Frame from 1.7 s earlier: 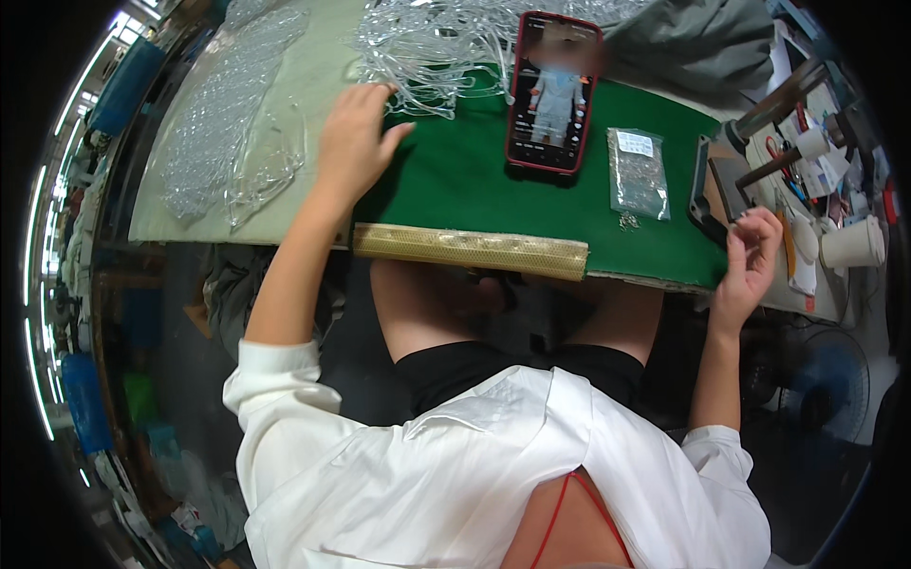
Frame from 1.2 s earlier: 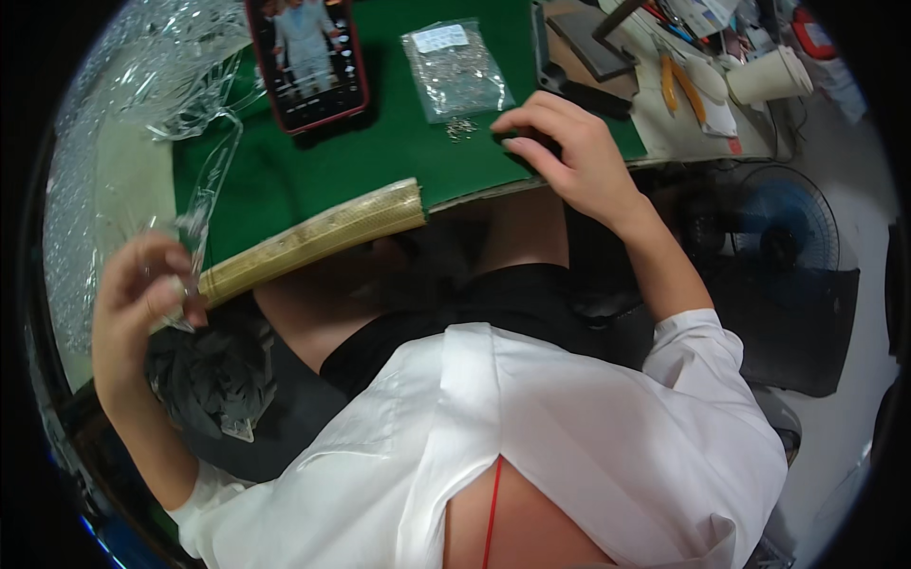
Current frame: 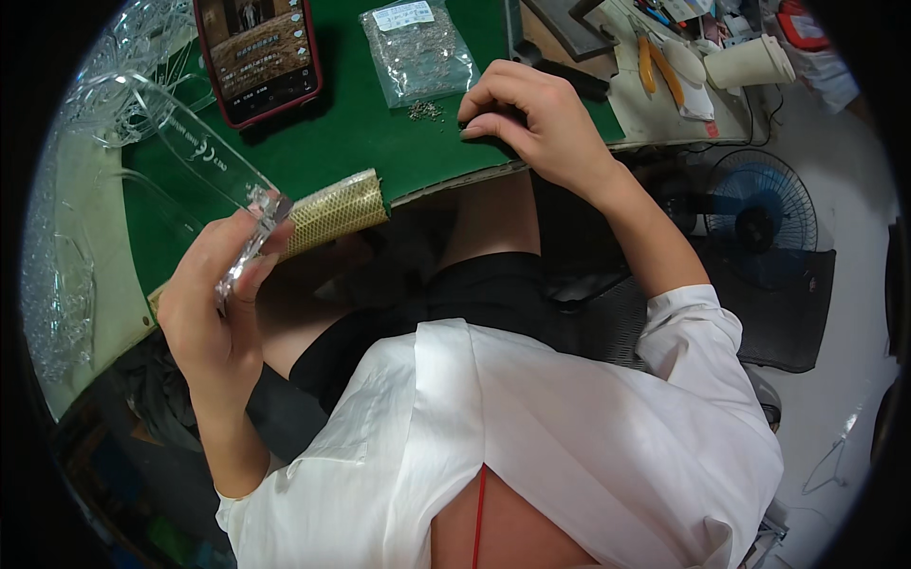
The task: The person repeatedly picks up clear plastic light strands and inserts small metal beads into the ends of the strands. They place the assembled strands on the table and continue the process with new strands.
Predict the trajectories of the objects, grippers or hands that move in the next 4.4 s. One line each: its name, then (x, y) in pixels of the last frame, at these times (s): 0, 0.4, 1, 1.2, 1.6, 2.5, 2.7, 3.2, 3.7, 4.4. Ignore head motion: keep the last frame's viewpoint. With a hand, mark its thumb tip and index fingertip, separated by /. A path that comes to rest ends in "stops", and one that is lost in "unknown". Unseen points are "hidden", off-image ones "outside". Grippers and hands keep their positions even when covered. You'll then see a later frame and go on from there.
clear plastic eyeglass frame: (249, 249) (237, 276) (440, 135) (420, 119) (445, 165) (483, 181) (484, 179) (490, 178) (491, 191) (503, 178)
left hand: (256, 255)/(258, 208) (248, 253)/(236, 214) (413, 156)/(442, 118) (404, 148)/(424, 99) (419, 157)/(444, 130) (466, 197)/(496, 174) (464, 192)/(493, 172) (470, 180)/(497, 172) (455, 184)/(488, 174) (496, 201)/(502, 186)
right hand: (471, 124)/(474, 113) (463, 124)/(472, 113) (493, 91)/(503, 85) (462, 121)/(477, 111) (462, 130)/(475, 118) (565, 132)/(592, 103) (562, 138)/(588, 102) (565, 135)/(590, 96) (571, 138)/(586, 111) (578, 134)/(596, 101)

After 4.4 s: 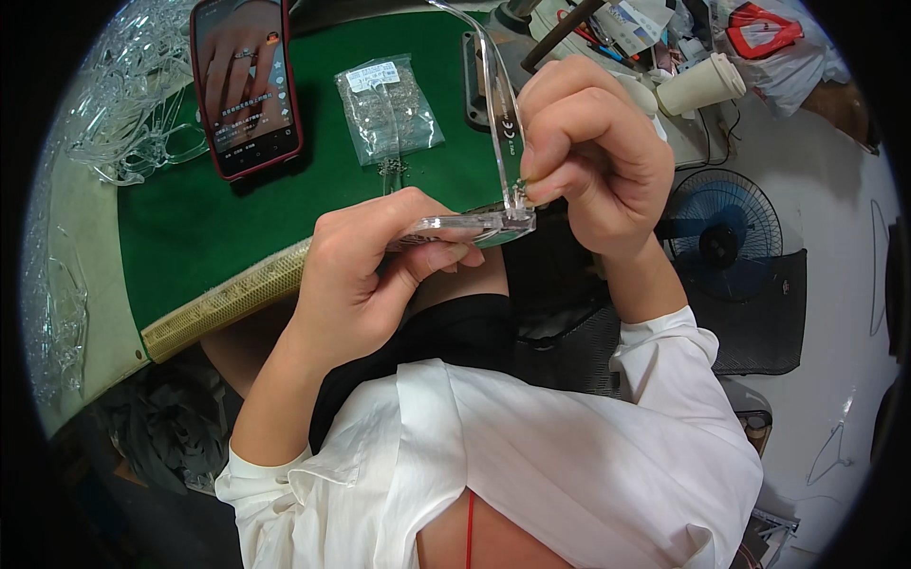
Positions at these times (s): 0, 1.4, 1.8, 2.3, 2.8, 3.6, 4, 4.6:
clear plastic eyeglass frame: (458, 226) (458, 213) (467, 211) (461, 207) (464, 205) (501, 133) (585, 15) (594, 7)
left hand: (453, 247)/(459, 234) (456, 237)/(467, 222) (460, 234)/(471, 218) (453, 226)/(460, 209) (454, 224)/(465, 208) (491, 169)/(507, 149) (580, 38)/(579, 36) (594, 27)/(592, 27)
right hand: (512, 185)/(527, 155) (521, 176)/(528, 150) (531, 169)/(531, 142) (521, 165)/(538, 143) (522, 164)/(536, 145) (592, 98)/(571, 79) (683, 51)/(668, 48) unknown

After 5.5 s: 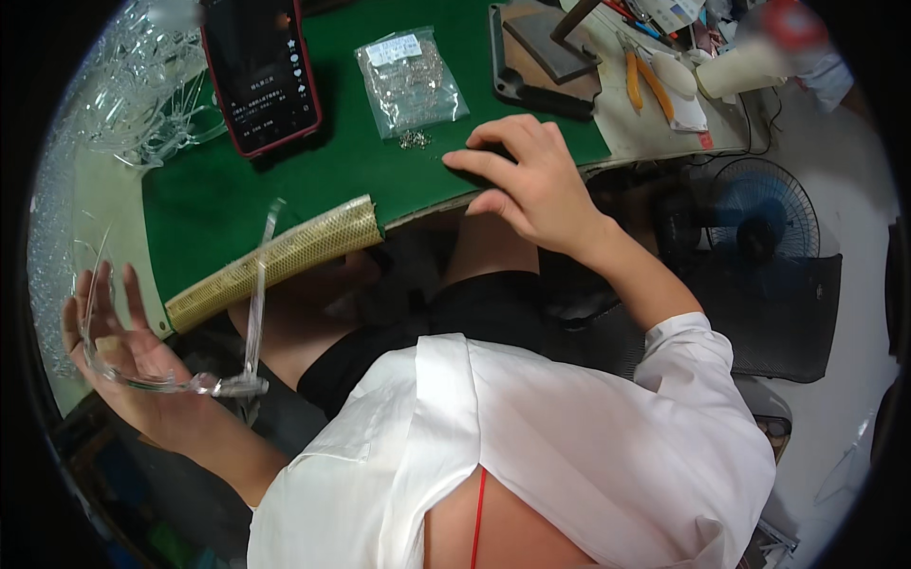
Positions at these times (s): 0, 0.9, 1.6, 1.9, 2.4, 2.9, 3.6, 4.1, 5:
clear plastic eyeglass frame: (164, 377) (225, 311) (363, 282) (420, 255) (473, 224) (475, 220) (484, 218) (481, 215) (500, 209)
left hand: (96, 340)/(68, 287) (260, 302)/(247, 254) (345, 254)/(374, 217) (396, 227)/(425, 194) (458, 224)/(482, 201) (465, 224)/(481, 202) (469, 225)/(488, 199) (464, 220)/(486, 194) (483, 228)/(510, 199)
right hand: (471, 209)/(459, 161) (435, 154)/(439, 144) (457, 148)/(470, 144) (462, 136)/(474, 128) (502, 205)/(518, 158) (502, 195)/(518, 145) (509, 185)/(525, 141) (512, 173)/(529, 134) (528, 161)/(536, 141)

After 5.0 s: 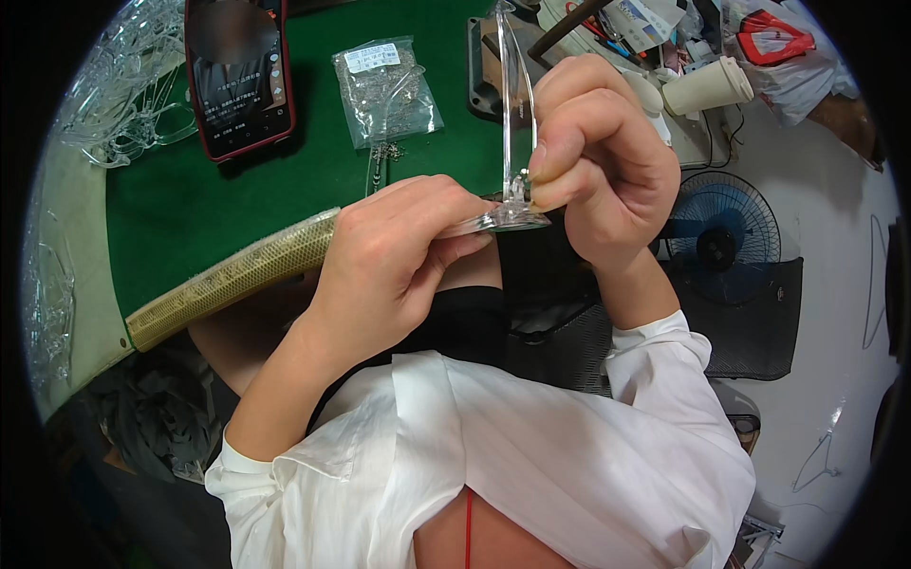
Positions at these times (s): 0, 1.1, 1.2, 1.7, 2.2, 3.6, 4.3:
clear plastic eyeglass frame: (478, 222) (612, 13) (611, 6) (624, 8) (606, 10) (51, 265) (51, 265)
left hand: (460, 242)/(490, 211) (607, 42)/(607, 24) (605, 36)/(603, 19) (611, 30)/(610, 17) (616, 35)/(614, 25) unknown
right hand: (522, 173)/(529, 153) (692, 112)/(682, 113) (704, 103)/(693, 101) unknown

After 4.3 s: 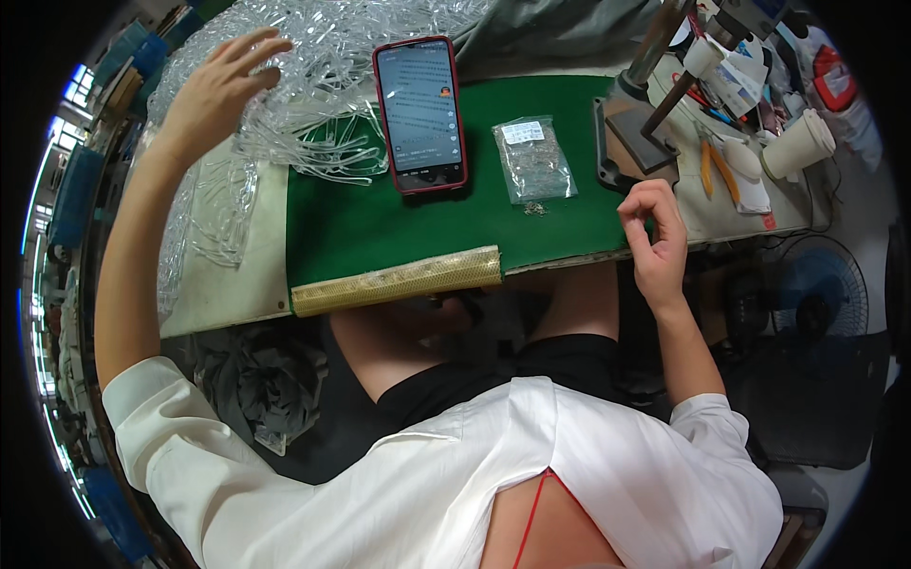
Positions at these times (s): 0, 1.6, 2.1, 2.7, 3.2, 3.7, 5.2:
clear plastic eyeglass frame: hidden hidden hidden (283, 282) (418, 271) (423, 244) (566, 272)
right hand: (629, 216)/(628, 211) (597, 212)/(588, 197) (564, 245)/(551, 214) (599, 216)/(595, 208) (585, 217)/(588, 209) (589, 217)/(597, 211) (631, 205)/(633, 199)

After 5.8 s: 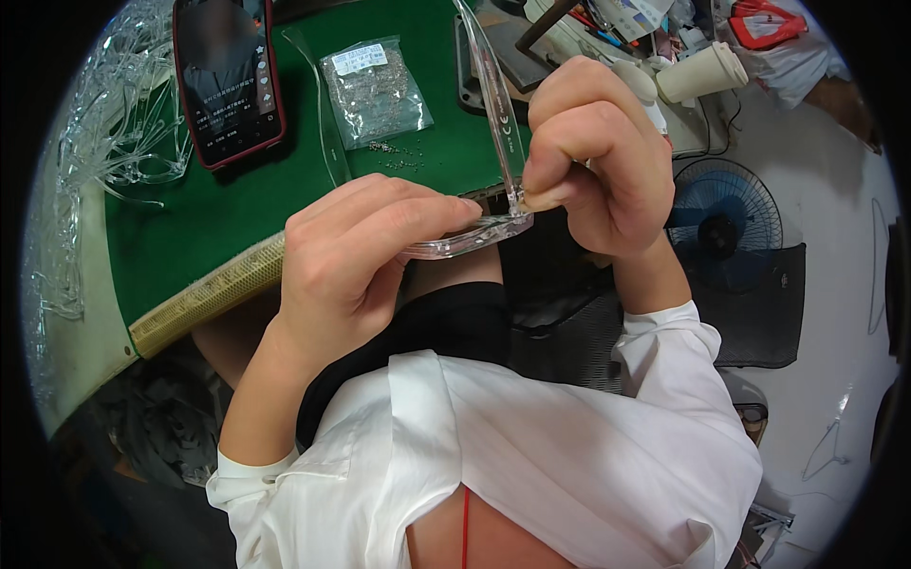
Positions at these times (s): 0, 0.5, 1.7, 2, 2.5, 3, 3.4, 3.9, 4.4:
clear plastic eyeglass frame: (455, 239) (456, 228) (466, 228) (470, 223) (472, 218) (467, 213) (469, 215) (463, 212) (458, 223)
left hand: (395, 240)/(456, 206) (408, 229)/(453, 205) (411, 217)/(461, 191) (442, 222)/(468, 204) (458, 229)/(489, 194) (450, 222)/(479, 190) (434, 207)/(466, 191) (460, 237)/(477, 203) (451, 259)/(469, 230)
right hand: (509, 198)/(529, 156) (505, 185)/(525, 146) (522, 167)/(538, 147) (533, 165)/(538, 145) (561, 170)/(530, 135) (535, 165)/(541, 138) (553, 155)/(533, 131) (554, 174)/(548, 146) (542, 158)/(526, 133)

